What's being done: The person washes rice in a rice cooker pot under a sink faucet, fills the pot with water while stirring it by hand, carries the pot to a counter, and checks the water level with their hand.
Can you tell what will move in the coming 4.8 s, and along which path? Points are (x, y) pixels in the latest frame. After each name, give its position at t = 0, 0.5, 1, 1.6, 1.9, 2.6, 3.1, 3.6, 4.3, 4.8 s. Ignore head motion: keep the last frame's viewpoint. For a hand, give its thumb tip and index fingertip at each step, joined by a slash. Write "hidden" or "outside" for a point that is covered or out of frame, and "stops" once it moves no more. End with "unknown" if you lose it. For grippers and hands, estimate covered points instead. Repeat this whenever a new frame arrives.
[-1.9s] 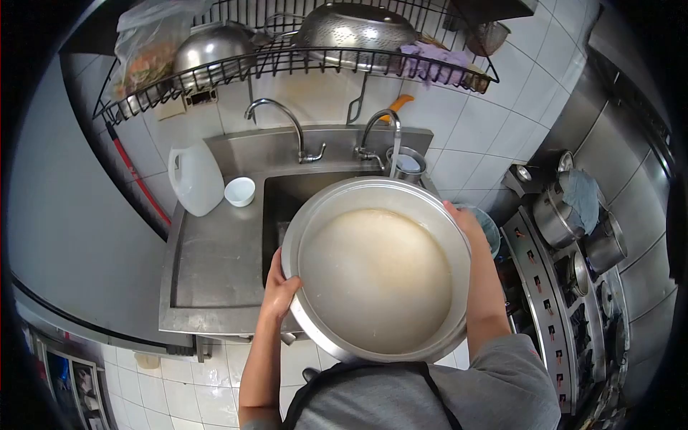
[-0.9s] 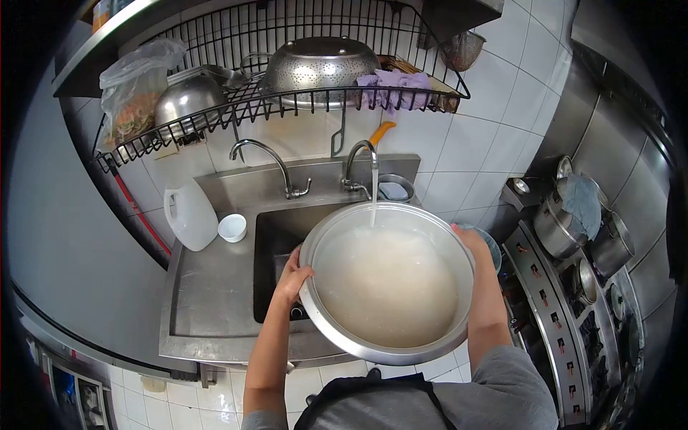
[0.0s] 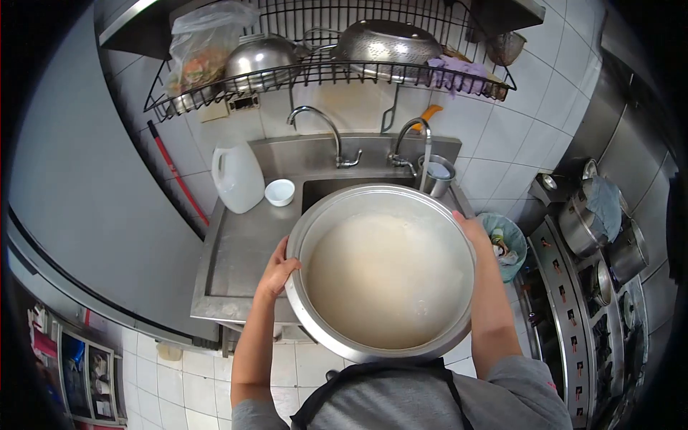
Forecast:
large metal rice cooker pot with rice: (381, 273) (322, 288) (304, 285) (298, 283) (299, 287) (287, 289) stops
chrome faucet lever handle: (406, 164) (406, 164) (406, 164) (403, 162) (398, 158) (376, 174) stops
left hand: (299, 264)/(295, 236) (231, 255)/(223, 255) (212, 259)/(209, 263) stops
right hand: (454, 211)/(463, 227) (396, 218)/(408, 232) (388, 179)/(381, 186) (416, 159)/(417, 160) (398, 146)/(403, 152) (302, 359)/(307, 358) (245, 265)/(244, 263) (288, 347)/(275, 330) (291, 309)/(282, 317) (265, 247)/(257, 243)

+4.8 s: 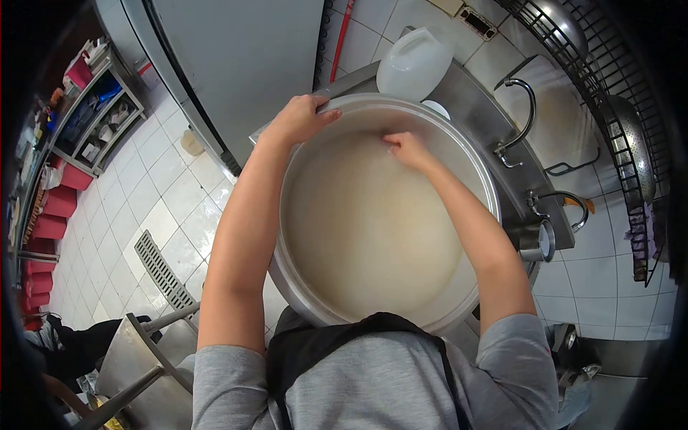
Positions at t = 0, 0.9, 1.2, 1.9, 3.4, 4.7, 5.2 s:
right hand: (387, 149)/(382, 137) (356, 306)/(336, 302) (401, 231)/(384, 231) (438, 225)/(422, 195) (400, 206)/(385, 205) (339, 261)/(331, 270) (365, 145)/(367, 148)

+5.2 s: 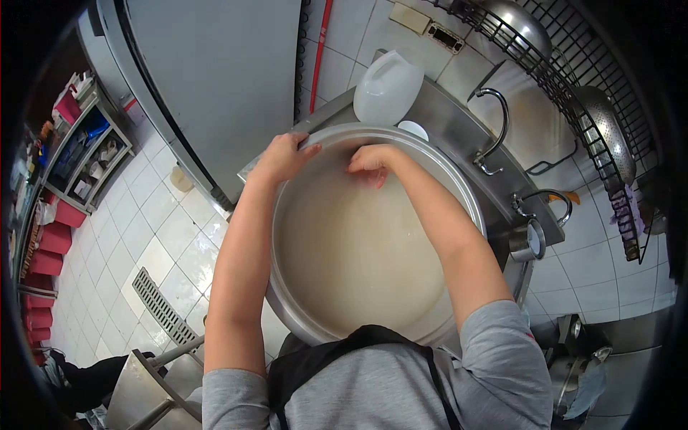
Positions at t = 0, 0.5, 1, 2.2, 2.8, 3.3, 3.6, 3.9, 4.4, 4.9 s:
large metal rice cooker pot with rice: (374, 236) (373, 240) (372, 241) (373, 242) (375, 242) (378, 240) (381, 239) (383, 245) (412, 277) (438, 296)
left hand: (317, 147)/(303, 139) (317, 148)/(307, 141) (318, 148)/(308, 143) (317, 147)/(308, 144) (318, 146)/(308, 141) (318, 147)/(305, 139) (318, 148)/(308, 143) (321, 150)/(309, 144) (374, 175)/(358, 160) (429, 198)/(415, 179)
right hand: (347, 173)/(349, 176) (309, 218)/(337, 227) (298, 213)/(333, 231) (358, 223)/(379, 249) (408, 247)/(416, 265) (336, 243)/(349, 253) (343, 172)/(345, 178) (473, 171)/(481, 170) (503, 226)/(496, 236) (526, 268)/(515, 277)

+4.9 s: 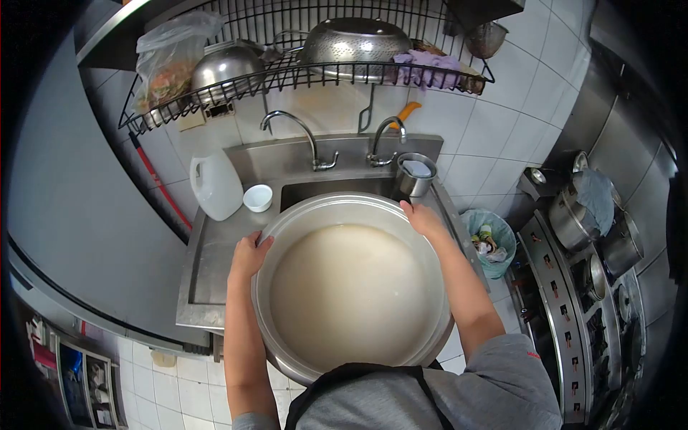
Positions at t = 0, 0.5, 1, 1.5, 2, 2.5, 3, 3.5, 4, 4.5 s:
large metal rice cooker pot with rice: (351, 290) (399, 276) (420, 263) (425, 252) (419, 247) (423, 247) (424, 247) (421, 251) (395, 263) (332, 305)
left hand: (271, 239)/(259, 234) (341, 209)/(331, 205) (377, 195)/(369, 191) (389, 188)/(381, 184) (389, 162)/(385, 160) (396, 159)/(394, 163) (390, 144)/(397, 155) (392, 166)/(383, 175) (339, 191)/(337, 197) (238, 243)/(240, 252)
right hand: (403, 201)/(410, 213) (465, 211)/(468, 223) (486, 213)/(489, 225) (484, 215)/(495, 223) (480, 208)/(490, 214) (480, 209)/(491, 216) (480, 210)/(491, 216) (479, 208)/(489, 215) (448, 210)/(463, 214) (370, 227)/(392, 220)

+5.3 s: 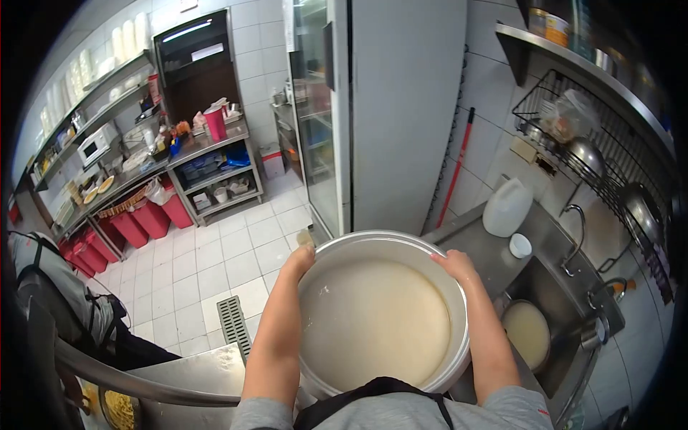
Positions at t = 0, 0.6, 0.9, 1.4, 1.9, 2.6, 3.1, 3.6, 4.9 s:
large metal rice cooker pot with rice: (381, 319) (302, 276) (273, 259) (261, 223) (247, 199) (251, 167) (246, 154) (250, 139) (241, 132)
left hand: (313, 247)/(308, 256) (221, 244)/(222, 257) (200, 231)/(202, 242) (202, 197)/(203, 208) (196, 180)/(196, 191) (213, 153)/(212, 161) (218, 138)/(218, 145) (222, 130)/(222, 136) (213, 127)/(213, 132)
right hand: (432, 257)/(448, 257) (317, 206)/(333, 207) (286, 194)/(303, 196) (277, 169)/(292, 171) (261, 152)/(274, 154) (266, 132)/(277, 134) (265, 125)/(275, 127) (264, 114)/(273, 116) (251, 111)/(257, 112)

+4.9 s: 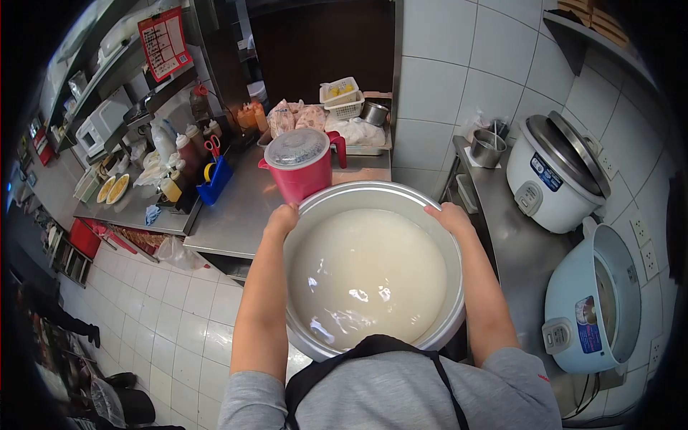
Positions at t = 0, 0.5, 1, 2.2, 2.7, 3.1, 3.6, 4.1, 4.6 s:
large metal rice cooker pot with rice: (373, 273) (368, 258) (364, 244) (383, 217) (415, 221) (502, 218) (638, 233) (650, 257) (635, 269)
left hand: (293, 203)/(292, 212) (287, 193)/(284, 204) (285, 185)/(281, 196) (303, 179)/(311, 184) (325, 176)/(337, 179) (389, 115)/(402, 120) (573, 105)/(580, 112) (629, 165)/(631, 174) (622, 197)/(619, 204)
right hand: (427, 209)/(442, 213) (416, 195)/(433, 199) (410, 183)/(425, 186) (471, 243)/(459, 243) (497, 236)/(486, 238) (599, 248)/(588, 246) unknown

